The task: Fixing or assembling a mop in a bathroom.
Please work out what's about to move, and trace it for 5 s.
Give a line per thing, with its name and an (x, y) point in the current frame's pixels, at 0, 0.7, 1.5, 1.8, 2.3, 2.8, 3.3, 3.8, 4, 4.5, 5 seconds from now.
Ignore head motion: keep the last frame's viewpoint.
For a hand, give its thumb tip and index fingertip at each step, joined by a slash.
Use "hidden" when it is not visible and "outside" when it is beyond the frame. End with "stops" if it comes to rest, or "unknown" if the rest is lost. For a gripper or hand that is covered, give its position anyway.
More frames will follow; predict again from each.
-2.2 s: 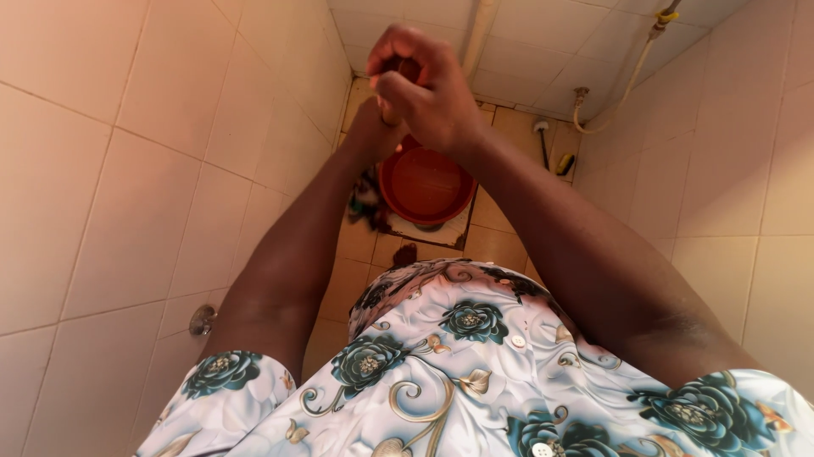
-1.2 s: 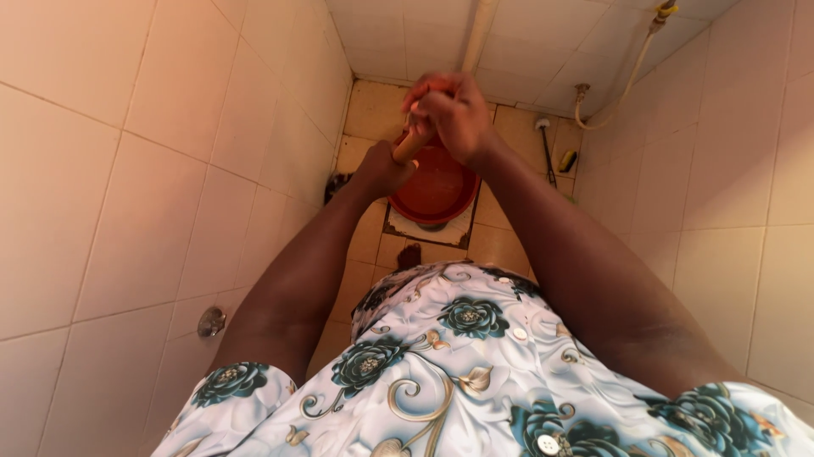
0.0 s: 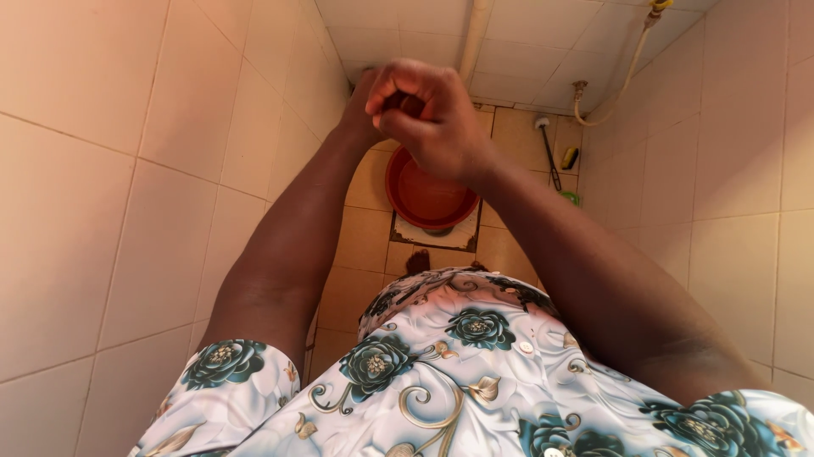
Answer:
rag mop with wooden handle: hidden (413, 148) hidden hidden (411, 174) (342, 211) (340, 166) (352, 146) (356, 149) (353, 171) (334, 176)
left hand: (416, 97)/(409, 90) (428, 160)/(420, 160) (436, 123)/(443, 105) (432, 123)/(431, 113) (425, 179)/(416, 179) (410, 187)/(404, 184) (408, 168)/(402, 164) (403, 171)/(398, 167) (410, 170)/(404, 168) (400, 189)/(400, 176) (394, 188)/(390, 180)
right hand: (386, 117)/(376, 111) (432, 108)/(418, 115) (405, 137)/(396, 135) (418, 127)/(401, 127) (425, 146)/(412, 159) (377, 175)/(366, 190) (378, 118)/(371, 138) (397, 130)/(386, 144) (386, 129)/(383, 145) (382, 159)/(376, 169) (356, 153)/(352, 168)

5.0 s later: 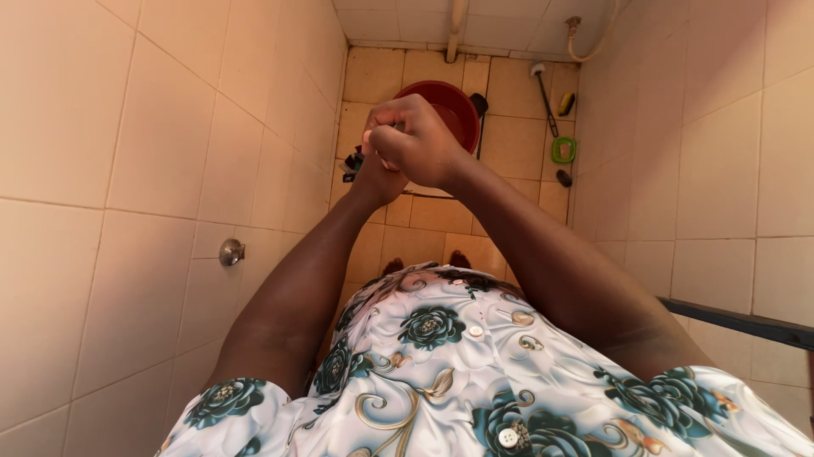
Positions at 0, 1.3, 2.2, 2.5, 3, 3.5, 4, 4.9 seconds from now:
rag mop with wooden handle: (352, 163) (336, 218) (336, 231) (324, 237) (310, 239) (328, 231) (348, 230) (355, 267)
left hand: (412, 162)/(406, 154) (394, 210)/(397, 204) (418, 213)/(409, 211) (402, 212)/(392, 207) (386, 204)/(383, 198) (399, 206)/(394, 211) (412, 205)/(403, 198) (399, 220)/(392, 212)
right hand: (378, 139)/(375, 155) (378, 199)/(377, 218) (384, 189)/(388, 213) (342, 213)/(353, 231) (298, 244)/(329, 248) (336, 195)/(348, 221) (356, 201)/(362, 218) (371, 196)/(360, 210)

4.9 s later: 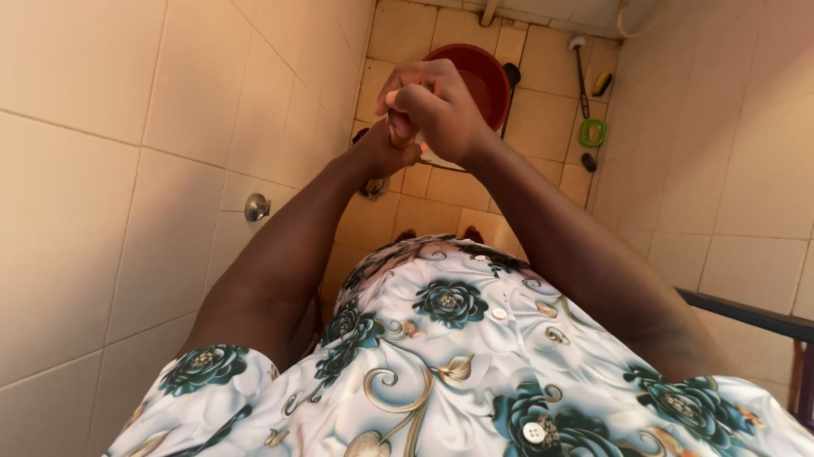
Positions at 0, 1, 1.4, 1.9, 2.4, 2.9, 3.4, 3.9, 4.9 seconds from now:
rag mop with wooden handle: (374, 185) (385, 121) (407, 112) (441, 123) (432, 124) (421, 122) (424, 129) (426, 133) (419, 126)
left hand: (420, 149)/(414, 140) (443, 139)/(436, 130) (437, 151)/(436, 148) (478, 181)/(473, 172) (472, 189)/(465, 186) (471, 206)/(465, 194) (479, 202)/(475, 195) (481, 202)/(472, 191) (473, 202)/(467, 198)
right hand: (402, 94)/(388, 111) (418, 113)/(421, 137) (435, 141)/(422, 159) (491, 178)/(477, 194) (466, 199)/(457, 204) (449, 226)/(458, 224) (464, 221)/(480, 216) (464, 217)/(469, 217) (459, 201)/(472, 200)

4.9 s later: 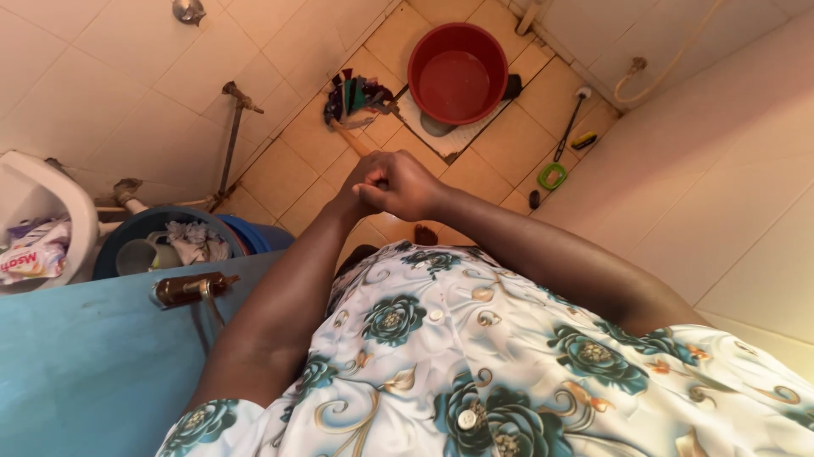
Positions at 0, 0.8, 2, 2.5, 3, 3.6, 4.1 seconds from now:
rag mop with wooden handle: (352, 102) (328, 97) (320, 88) (335, 90) (340, 97) (339, 105) (341, 114)
left hand: (394, 196)/(390, 191) (379, 185)/(371, 180) (395, 169)/(387, 164) (400, 169)/(391, 166) (402, 173)/(395, 169) (401, 180)/(397, 174) (405, 189)/(397, 186)
right hand: (358, 195)/(375, 198) (320, 177)/(336, 184) (344, 158)/(361, 168) (348, 166)/(358, 171) (364, 179)/(382, 183) (369, 188)/(384, 189) (368, 202)/(385, 203)

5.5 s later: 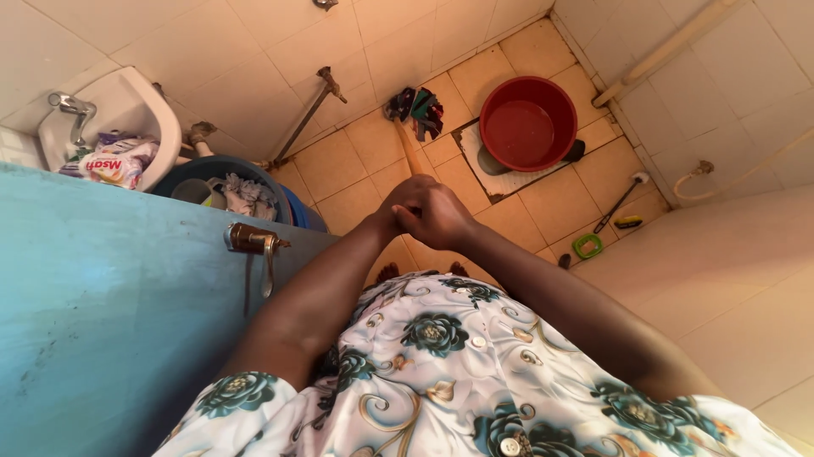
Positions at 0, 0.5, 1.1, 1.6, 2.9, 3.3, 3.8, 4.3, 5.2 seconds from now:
rag mop with wooden handle: (412, 113) (412, 121) (411, 128) (417, 129) (414, 137) (412, 136) (411, 137) (397, 143) (394, 148)
left hand: (436, 214)/(437, 204) (463, 198)/(460, 192) (446, 221)/(440, 213) (458, 222)/(454, 211) (461, 224)/(456, 217) (449, 235)/(445, 225) (449, 231)/(445, 223) (438, 221)/(433, 217) (428, 229)/(421, 222)
right hand: (398, 214)/(410, 220) (440, 178)/(442, 192) (405, 227)/(425, 232) (408, 213)/(423, 218) (426, 219)/(444, 229) (412, 230)/(429, 239) (413, 230)/(427, 237) (403, 227)/(419, 232) (378, 232)/(390, 238)

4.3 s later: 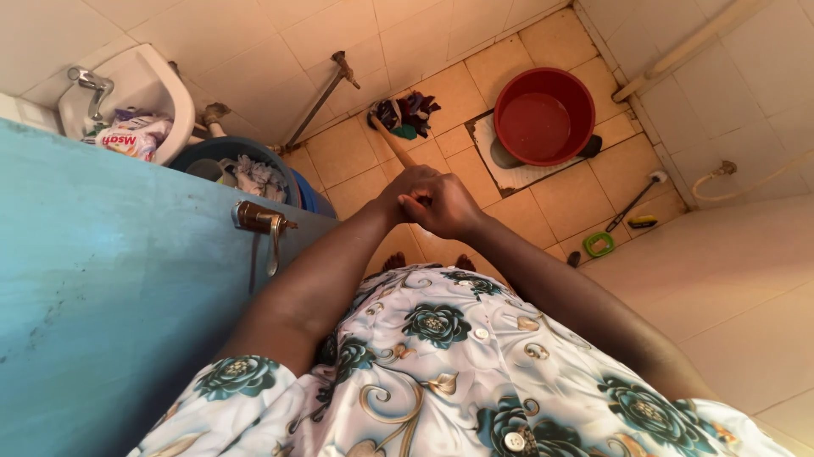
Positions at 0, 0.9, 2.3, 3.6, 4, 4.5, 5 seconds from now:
rag mop with wooden handle: (399, 118) (395, 121) (380, 127) (376, 132) (371, 128) (374, 125) (379, 134)
left hand: (438, 201)/(432, 197) (427, 208)/(420, 201) (412, 204)/(413, 196) (425, 217)/(418, 207) stops
right hand: (401, 202)/(417, 209) (375, 203)/(387, 211) (365, 222)/(383, 225) (375, 233)/(394, 233) (369, 220)/(386, 222) (375, 229)/(393, 230) (378, 230)/(398, 231)

